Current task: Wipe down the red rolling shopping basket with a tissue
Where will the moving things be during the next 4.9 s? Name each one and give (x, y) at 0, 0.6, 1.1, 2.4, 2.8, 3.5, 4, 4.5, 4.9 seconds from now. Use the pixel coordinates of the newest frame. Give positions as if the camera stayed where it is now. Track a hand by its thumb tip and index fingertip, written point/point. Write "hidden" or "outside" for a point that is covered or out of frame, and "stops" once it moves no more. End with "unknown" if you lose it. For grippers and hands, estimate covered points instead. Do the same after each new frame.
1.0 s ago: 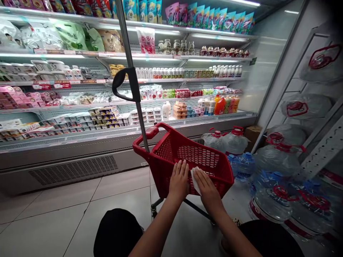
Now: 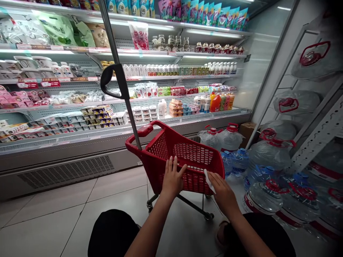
red rolling shopping basket: (178, 162) (174, 160) (171, 160) (176, 165) (176, 163) (181, 168) (182, 163) (176, 162) (176, 162)
white tissue: (209, 181) (200, 185) (195, 192) (196, 211) (208, 190) (201, 204) (199, 197) (200, 188) (197, 181)
left hand: (182, 179)/(187, 165) (182, 181)/(185, 167) (178, 179)/(182, 171) (181, 187)/(186, 177) (182, 182)/(186, 174) (173, 185)/(180, 180) (188, 186)/(186, 176) (174, 184)/(177, 173) (175, 184)/(179, 174)
right hand: (216, 188)/(208, 172) (209, 194)/(197, 175) (211, 201)/(194, 187) (205, 215)/(189, 199) (216, 192)/(203, 182) (215, 213)/(197, 199) (210, 205)/(196, 187) (213, 203)/(197, 187) (210, 192)/(196, 179)

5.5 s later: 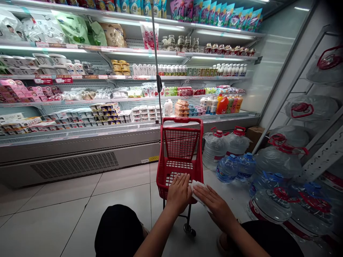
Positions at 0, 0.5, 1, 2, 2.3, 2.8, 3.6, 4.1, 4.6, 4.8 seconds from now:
red rolling shopping basket: (181, 161) (177, 160) (179, 161) (183, 163) (186, 163) (189, 166) (186, 166) stops
white tissue: (197, 190) (193, 187) (178, 184) (182, 182) (195, 171) (212, 166) (209, 166) (214, 164) (224, 158) (214, 165)
left hand: (191, 186)/(192, 175) (180, 185)/(187, 174) (170, 183)/(171, 171) (183, 187)/(175, 169) (181, 183)/(174, 167) (183, 185)/(177, 167) (195, 188)/(191, 169) (203, 184)/(198, 168) (208, 187)/(205, 168) (206, 187)/(204, 168)
right hand: (211, 201)/(194, 189) (203, 200)/(187, 188) (191, 189)/(175, 181) (189, 187)/(177, 177) (201, 179)/(191, 167) (222, 175)/(209, 161) (216, 174)/(205, 160) (223, 174)/(210, 160) (233, 169)/(220, 155) (226, 174)/(210, 162)

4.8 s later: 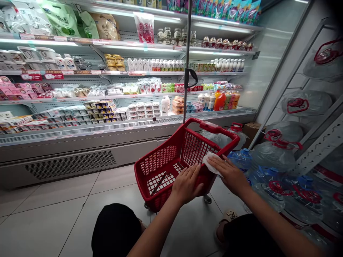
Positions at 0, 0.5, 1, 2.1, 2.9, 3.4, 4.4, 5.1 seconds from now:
white tissue: (211, 162) (215, 157) (228, 144) (221, 146) (200, 153) (198, 157) (199, 159) (207, 151)
left hand: (203, 184)/(201, 166) (189, 171)/(192, 162) (196, 179)/(199, 163) (202, 174)/(204, 158) (193, 177)/(194, 160) (194, 178)/(195, 160) (194, 183)/(196, 166) (194, 183)/(195, 166)
right hand: (223, 171)/(207, 160) (225, 167)/(210, 154) (237, 151)/(225, 139) (225, 157)/(219, 144) (205, 162)/(198, 151) (202, 165)/(194, 155) (205, 168)/(197, 159) (209, 160)/(203, 151)

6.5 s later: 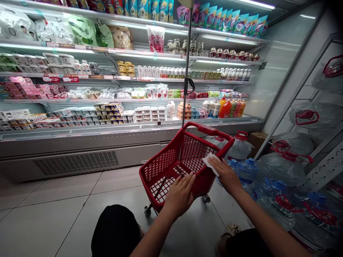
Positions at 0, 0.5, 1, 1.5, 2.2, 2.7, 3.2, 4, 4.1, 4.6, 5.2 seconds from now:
white tissue: (211, 163) (210, 163) (209, 165) (206, 170) (205, 168) (201, 171) (208, 166) (198, 178) (200, 174) stops
left hand: (193, 193)/(196, 176) (194, 193)/(197, 176) (194, 193)/(197, 176) (194, 193)/(198, 176) (192, 193)/(196, 177) (189, 195)/(195, 178) (188, 197)/(194, 181) (188, 197)/(193, 180) (188, 197)/(193, 180) (189, 195)/(194, 179) (185, 198)/(191, 181)
right hand: (219, 171)/(207, 159) (218, 172)/(206, 160) (215, 174)/(204, 161) (215, 177)/(201, 165) (215, 176)/(201, 166) (210, 179)/(197, 169) (217, 175)/(204, 163) (208, 184)/(193, 173) (211, 182)/(196, 171) stops

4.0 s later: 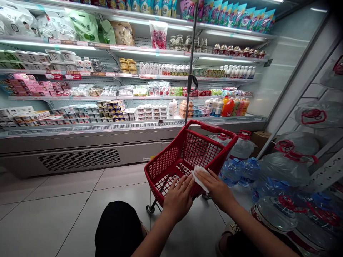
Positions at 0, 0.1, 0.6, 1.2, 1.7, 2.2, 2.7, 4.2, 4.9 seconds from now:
white tissue: (200, 176) (202, 172) (205, 170) (203, 171) (207, 168) (206, 168) (212, 165) (202, 169) (194, 177)
right hand: (210, 182)/(195, 171) (213, 180)/(198, 169) (216, 180)/(200, 168) (214, 180)/(199, 169) (216, 176)/(202, 165) (215, 177)/(201, 165) (221, 174)/(207, 162) (209, 178)/(199, 166) (206, 189)/(192, 176)

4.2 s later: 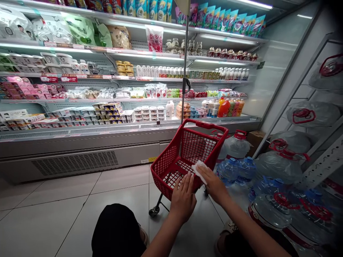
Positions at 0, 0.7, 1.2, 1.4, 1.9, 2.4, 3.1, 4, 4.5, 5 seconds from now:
white tissue: (199, 170) (191, 178) (192, 180) (199, 167) (196, 175) (195, 185) (193, 193) (215, 184) (213, 183) (211, 184)
left hand: (193, 193)/(195, 176) (185, 197)/(189, 180) (181, 200)/(188, 180) (178, 192)/(184, 178) (184, 189)/(188, 177) (187, 191)/(190, 179) (179, 186)/(181, 174) (189, 191)/(195, 181) (184, 193)/(193, 179) (187, 195)/(196, 180)
right hand: (206, 179)/(196, 167) (203, 189)/(189, 177) (202, 192)/(188, 179) (206, 175)/(196, 164) (206, 185)/(193, 172) (210, 199)/(193, 182) (211, 207)/(193, 191) (227, 201)/(214, 181) (223, 198)/(212, 180) (222, 201)/(210, 181)

